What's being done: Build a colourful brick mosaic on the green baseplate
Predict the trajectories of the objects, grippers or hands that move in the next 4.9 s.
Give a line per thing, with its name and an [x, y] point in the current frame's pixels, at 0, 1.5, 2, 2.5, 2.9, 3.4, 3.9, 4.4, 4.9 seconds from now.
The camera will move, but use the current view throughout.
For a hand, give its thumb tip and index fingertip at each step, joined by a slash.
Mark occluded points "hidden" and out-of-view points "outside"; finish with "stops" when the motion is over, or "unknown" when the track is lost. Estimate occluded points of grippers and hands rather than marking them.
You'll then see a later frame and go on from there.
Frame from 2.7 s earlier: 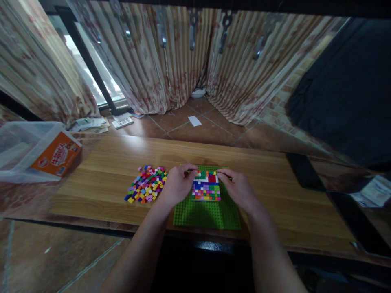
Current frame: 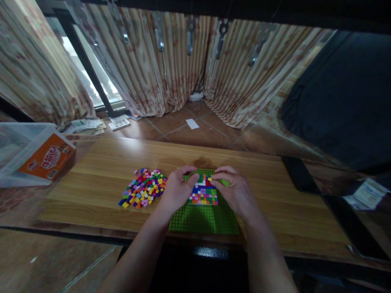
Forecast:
left hand: [197, 175]/[198, 172] [200, 180]/[206, 174] [199, 181]/[207, 175] [200, 181]/[207, 176] [200, 181]/[207, 175] [199, 181]/[207, 176] [199, 181]/[207, 176] [198, 180]/[203, 174] [179, 165]/[182, 162]
right hand: [212, 180]/[209, 181] [212, 181]/[213, 185] [209, 176]/[211, 181] [210, 175]/[209, 178] [209, 176]/[209, 179] [209, 178]/[208, 177] [207, 178]/[207, 177] [216, 170]/[206, 175] [232, 165]/[221, 168]

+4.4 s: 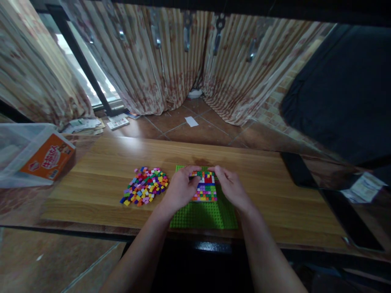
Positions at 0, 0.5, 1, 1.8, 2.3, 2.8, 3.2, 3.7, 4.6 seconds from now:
small blue brick: hidden hidden hidden hidden hidden hidden [192, 280] [220, 211] [212, 171]
left hand: [197, 178]/[203, 171] [178, 162]/[182, 160] [117, 205]/[118, 197] [111, 216]/[113, 211] [124, 211]/[121, 202] unknown
right hand: [215, 167]/[206, 173] [231, 161]/[220, 165] unknown

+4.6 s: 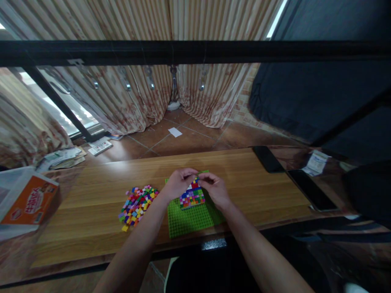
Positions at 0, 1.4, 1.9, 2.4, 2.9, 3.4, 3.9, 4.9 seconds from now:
left hand: [196, 178]/[200, 177] [112, 218]/[118, 209] [113, 218]/[118, 209] [113, 218]/[118, 210] [112, 217]/[117, 209] stops
right hand: [197, 182]/[198, 178] [150, 235]/[145, 237] [143, 220]/[142, 222] [149, 216]/[147, 218] [163, 213]/[159, 214] [201, 181]/[199, 182] [197, 180]/[199, 178] [202, 175]/[202, 179]

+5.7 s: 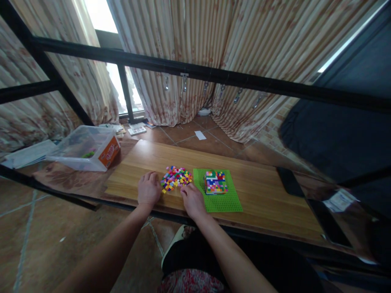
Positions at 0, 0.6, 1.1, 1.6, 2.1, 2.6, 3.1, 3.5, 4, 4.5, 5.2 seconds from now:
right hand: [183, 191]/[179, 194] [225, 177]/[221, 177] [223, 177]/[219, 178] [223, 178]/[219, 179] [221, 179]/[217, 181] [226, 176]/[221, 176] [223, 176]/[218, 178] [220, 173]/[221, 171] [220, 172]/[219, 171] [227, 178]/[226, 176] [186, 189]/[181, 188]

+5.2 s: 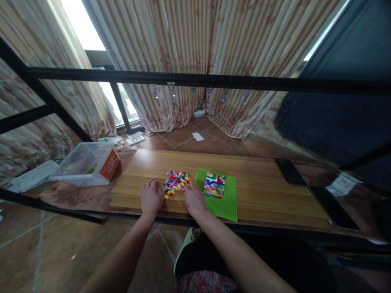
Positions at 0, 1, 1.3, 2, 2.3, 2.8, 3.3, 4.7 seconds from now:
right hand: [188, 192]/[183, 192] [225, 182]/[220, 181] [222, 178]/[216, 177] [220, 178]/[218, 178] [227, 176]/[224, 173] [221, 176]/[217, 174] [220, 183]/[226, 174] [189, 189]/[184, 182]

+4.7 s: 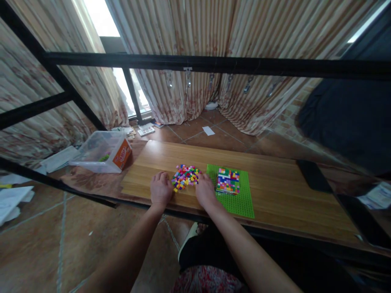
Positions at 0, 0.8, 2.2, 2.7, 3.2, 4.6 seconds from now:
left hand: [167, 179]/[169, 176] [167, 179]/[169, 176] [167, 178]/[168, 175] [166, 178]/[168, 175] [166, 177]/[169, 176] [221, 174]/[222, 177]
right hand: [199, 185]/[194, 176] [197, 185]/[191, 182] [232, 174]/[229, 175] [231, 173]/[231, 171] [239, 173]/[241, 168] [272, 195]/[268, 190]

